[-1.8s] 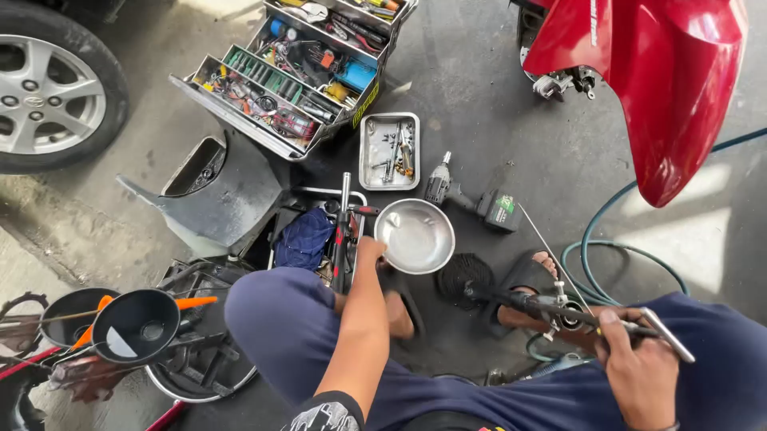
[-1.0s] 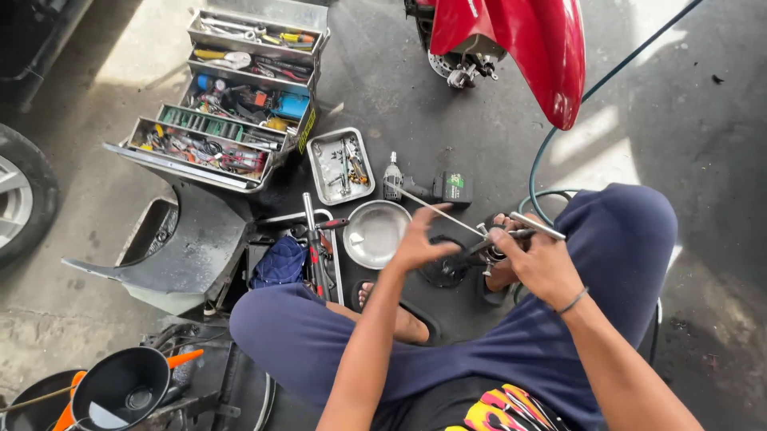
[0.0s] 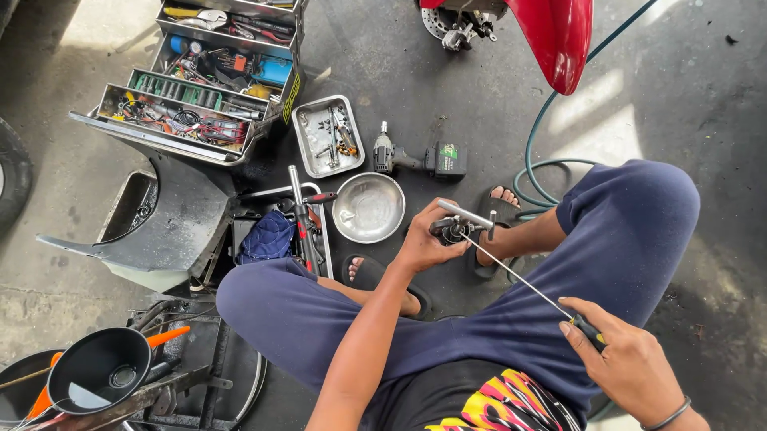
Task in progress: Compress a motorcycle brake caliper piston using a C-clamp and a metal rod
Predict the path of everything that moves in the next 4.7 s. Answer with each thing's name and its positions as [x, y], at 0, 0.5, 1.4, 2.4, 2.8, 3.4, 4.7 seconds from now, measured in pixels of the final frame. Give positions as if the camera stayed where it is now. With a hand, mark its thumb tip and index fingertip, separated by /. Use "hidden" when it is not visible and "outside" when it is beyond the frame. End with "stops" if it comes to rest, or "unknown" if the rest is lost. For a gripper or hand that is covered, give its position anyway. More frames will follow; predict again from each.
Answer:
metal C-clamp with T-handle: [461, 220] [471, 229] [484, 208] [509, 210] [514, 210] [523, 214] [503, 212]
black motorcycle fork tube: [449, 232] [456, 237] [463, 228] [471, 233] [473, 232] [479, 233] [463, 227]
long screwdriver with black and yellow handle: [533, 290] [549, 290] [548, 275] [558, 275] [557, 278] [552, 284] [560, 239]
left hand: [467, 240]/[463, 218] [466, 256]/[477, 211] [485, 230]/[453, 204] [496, 232]/[472, 203] [498, 229]/[474, 202] [498, 227]/[481, 206] [484, 220]/[466, 206]
right hand: [566, 330]/[563, 301] [582, 325]/[574, 300] [594, 314]/[579, 290] [603, 307]/[584, 285] [601, 315]/[582, 290] [588, 340]/[573, 295] [612, 255]/[581, 236]

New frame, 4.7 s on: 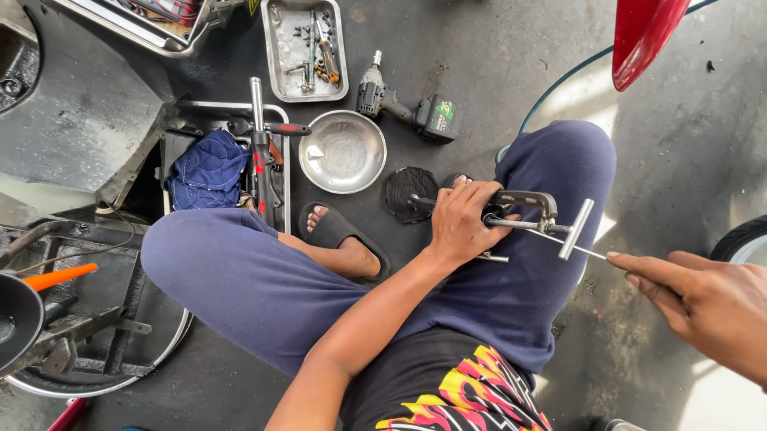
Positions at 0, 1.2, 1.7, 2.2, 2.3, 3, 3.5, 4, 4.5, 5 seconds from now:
metal C-clamp with T-handle: [542, 211] [555, 216] [544, 219] [532, 216] [534, 217] [533, 214] [526, 216] [484, 215] [470, 212] [472, 197]
black motorcycle fork tube: [489, 215] [500, 222] [492, 223] [481, 221] [482, 222] [483, 220] [479, 222] [455, 226] [449, 229] [448, 224]
long screwdriver with black and yellow handle: [590, 251] [565, 281] [582, 262] [584, 252] [586, 245] [593, 213] [580, 186] [556, 178] [537, 176] [535, 210]
left hand: [518, 214]/[498, 192] [530, 224]/[510, 194] [522, 220]/[503, 198] [513, 222]/[492, 198] [514, 222]/[493, 197] [515, 219]/[495, 198] [508, 228]/[488, 188] [476, 235]/[467, 216] [471, 234]/[467, 217] [473, 226]/[465, 209]
right hand: [642, 281]/[614, 254] [604, 354]/[589, 296] [638, 310]/[599, 263] [631, 280]/[598, 249] [639, 266]/[602, 241] [642, 219]/[606, 206] [625, 170]/[592, 173] [592, 168]/[587, 165] [568, 165]/[574, 155] [514, 213]/[507, 208]

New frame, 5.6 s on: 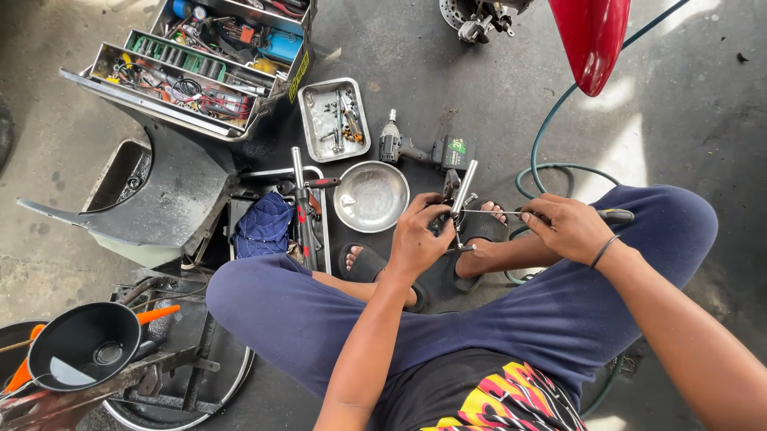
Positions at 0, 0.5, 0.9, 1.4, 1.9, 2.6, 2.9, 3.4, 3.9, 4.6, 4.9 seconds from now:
metal C-clamp with T-handle: [458, 195] [458, 197] [463, 196] [456, 199] [468, 205] [451, 204] [438, 239] [411, 256] [413, 241] [504, 216] [499, 224]
black motorcycle fork tube: [441, 224] [445, 231] [451, 222] [445, 226] [450, 220] [441, 216] [430, 228] [409, 230] [409, 217] [486, 236] [490, 232]
long screwdriver with black and yellow handle: [542, 214] [491, 191] [489, 199] [488, 201] [499, 208] [492, 197] [507, 171] [364, 136] [349, 140] stops
left hand: [448, 217]/[451, 210] [450, 225]/[451, 224] [451, 222]/[456, 224] [445, 228]/[452, 231] [408, 218]/[408, 220] [453, 240]/[435, 166] [451, 254]/[439, 215] [432, 247]/[417, 225] [426, 230]/[414, 202] [511, 253]/[483, 215] [499, 248]/[485, 217]
right hand: [523, 214]/[523, 214] [467, 201]/[482, 206] [468, 198]/[486, 205] [460, 199]/[483, 212] [473, 201]/[498, 215] [460, 200]/[487, 217] [500, 154]/[490, 178] [366, 138]/[362, 138] [393, 137]/[369, 119] [503, 234]/[537, 234] [530, 223]/[538, 231]

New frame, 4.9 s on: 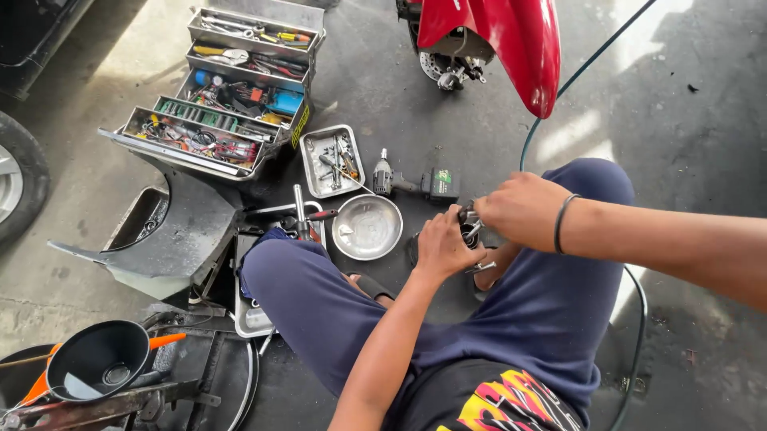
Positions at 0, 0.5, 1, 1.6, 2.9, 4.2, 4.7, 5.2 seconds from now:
metal C-clamp with T-handle: [472, 224] [455, 215] [461, 222] [462, 210] [460, 208] [458, 220] stops
black motorcycle fork tube: [467, 235] [449, 231] [453, 233] [449, 229] [447, 226] [451, 231] stops
left hand: [477, 248]/[462, 221] [473, 244]/[446, 215] [474, 231]/[454, 213] [469, 231]/[451, 208] [466, 228]/[447, 206] [473, 233]/[451, 212] stops
right hand: [496, 218]/[502, 222] [465, 193]/[483, 176] [495, 203]/[479, 218] [488, 177]/[467, 161] [469, 180]/[455, 156] [476, 211]/[473, 214] [467, 202]/[473, 216] [467, 207]/[464, 214]

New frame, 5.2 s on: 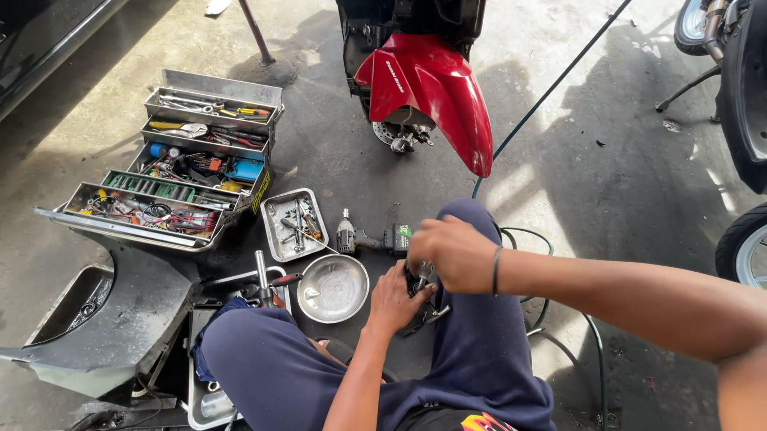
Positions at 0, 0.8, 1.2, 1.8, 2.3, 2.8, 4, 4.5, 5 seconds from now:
metal C-clamp with T-handle: [422, 278] [415, 268] [409, 276] [399, 275] [380, 319] [369, 302] [376, 317] [415, 292] [422, 288]
black motorcycle fork tube: [415, 287] [411, 288] [411, 292] [401, 287] [376, 305] [370, 277] [374, 303] [404, 297] [408, 297]
long screwdriver with black and yellow handle: [309, 237] [309, 237] [309, 237] [309, 237] [309, 237] [309, 237] [468, 304] [494, 329] [493, 314]
left hand: [435, 286]/[414, 271] [435, 300]/[408, 268] [434, 304]/[409, 267] [423, 302]/[401, 269] [397, 321]/[374, 296] [367, 297]/[370, 292] [401, 312]/[375, 291] [426, 306]/[402, 277] [429, 303]/[406, 279]
right hand: [425, 265]/[423, 273] [435, 241]/[399, 246] [431, 265]/[422, 277] [406, 270]/[393, 255] [375, 235]/[377, 235] [328, 248]/[337, 246] [507, 331]/[483, 303] [539, 356]/[508, 325] [535, 329]/[506, 316]

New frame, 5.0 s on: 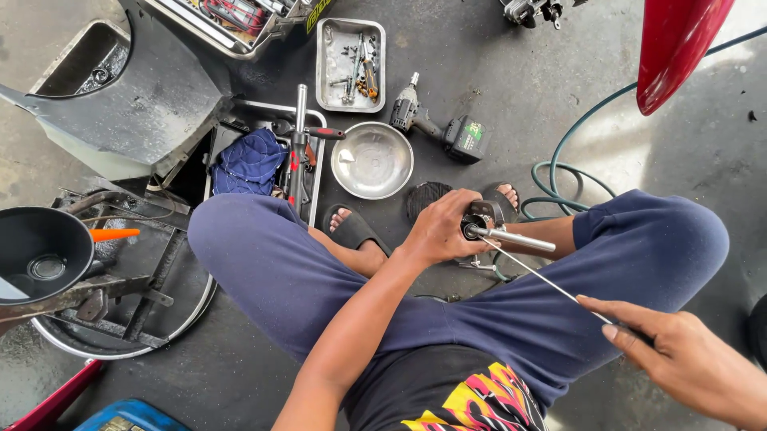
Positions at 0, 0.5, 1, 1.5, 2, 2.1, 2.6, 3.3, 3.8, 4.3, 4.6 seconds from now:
metal C-clamp with T-handle: [494, 224] [491, 219] [495, 213] [501, 216] [505, 216] [509, 213] [525, 218] [472, 196] [460, 191] [520, 188] [528, 188]
black motorcycle fork tube: [472, 226] [471, 223] [474, 221] [480, 223] [483, 222] [485, 219] [493, 218] [458, 207] [449, 210] [491, 208] [494, 205]
long screwdriver with black and yellow handle: [563, 291] [559, 284] [560, 288] [567, 283] [577, 285] [580, 275] [581, 274] [602, 257] [460, 117] [553, 114] [570, 114]
left hand: [494, 244]/[480, 206] [496, 243]/[480, 204] [498, 239]/[481, 198] [505, 246]/[491, 199] [507, 239]/[492, 200] [513, 233]/[493, 196] [522, 232]/[503, 199] [487, 217]/[457, 177] [474, 205]/[458, 199] [517, 202]/[497, 203] [516, 213]/[491, 180]
right hand: [610, 333]/[578, 300] [605, 325]/[572, 290] [602, 323]/[568, 295] [612, 311]/[577, 289] [610, 324]/[590, 289] [634, 319]/[606, 289] [633, 315]/[602, 281] [588, 284]/[580, 291] [490, 210]/[496, 178] [530, 178]/[581, 183] [552, 180]/[576, 226]

